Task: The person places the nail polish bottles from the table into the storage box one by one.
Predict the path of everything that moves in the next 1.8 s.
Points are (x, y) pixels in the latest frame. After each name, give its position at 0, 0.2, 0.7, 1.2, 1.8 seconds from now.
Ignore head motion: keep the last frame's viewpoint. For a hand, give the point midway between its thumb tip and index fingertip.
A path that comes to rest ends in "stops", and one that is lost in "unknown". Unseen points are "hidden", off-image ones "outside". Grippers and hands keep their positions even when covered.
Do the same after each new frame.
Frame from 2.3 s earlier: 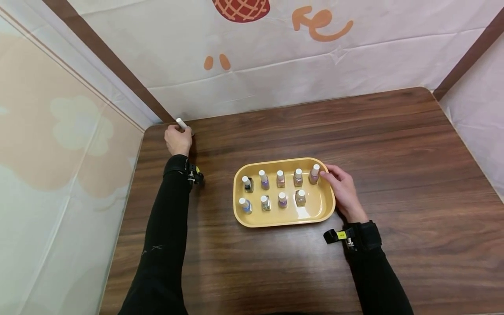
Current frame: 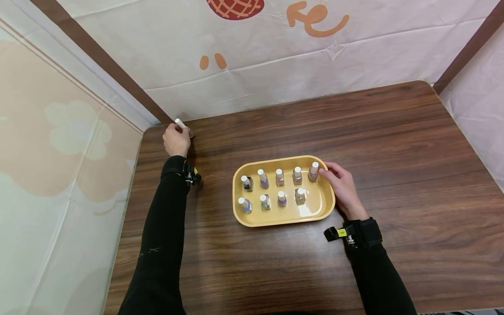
purple nail polish bottle with white cap: (184, 129) (185, 128) (186, 127) (190, 124) (199, 121)
left hand: (174, 129) (175, 128) (176, 128) (182, 126) (193, 122)

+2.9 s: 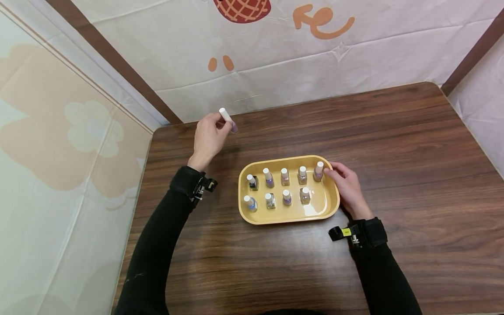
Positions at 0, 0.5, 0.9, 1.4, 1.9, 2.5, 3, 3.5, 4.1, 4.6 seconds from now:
purple nail polish bottle with white cap: (228, 120) (241, 126) (250, 131) (264, 139) (279, 147) (297, 157) (309, 167) (318, 176) (324, 184) (325, 188)
left hand: (222, 124) (233, 130) (241, 135) (255, 143) (271, 151) (286, 161) (298, 170) (305, 180) (314, 187) (312, 192)

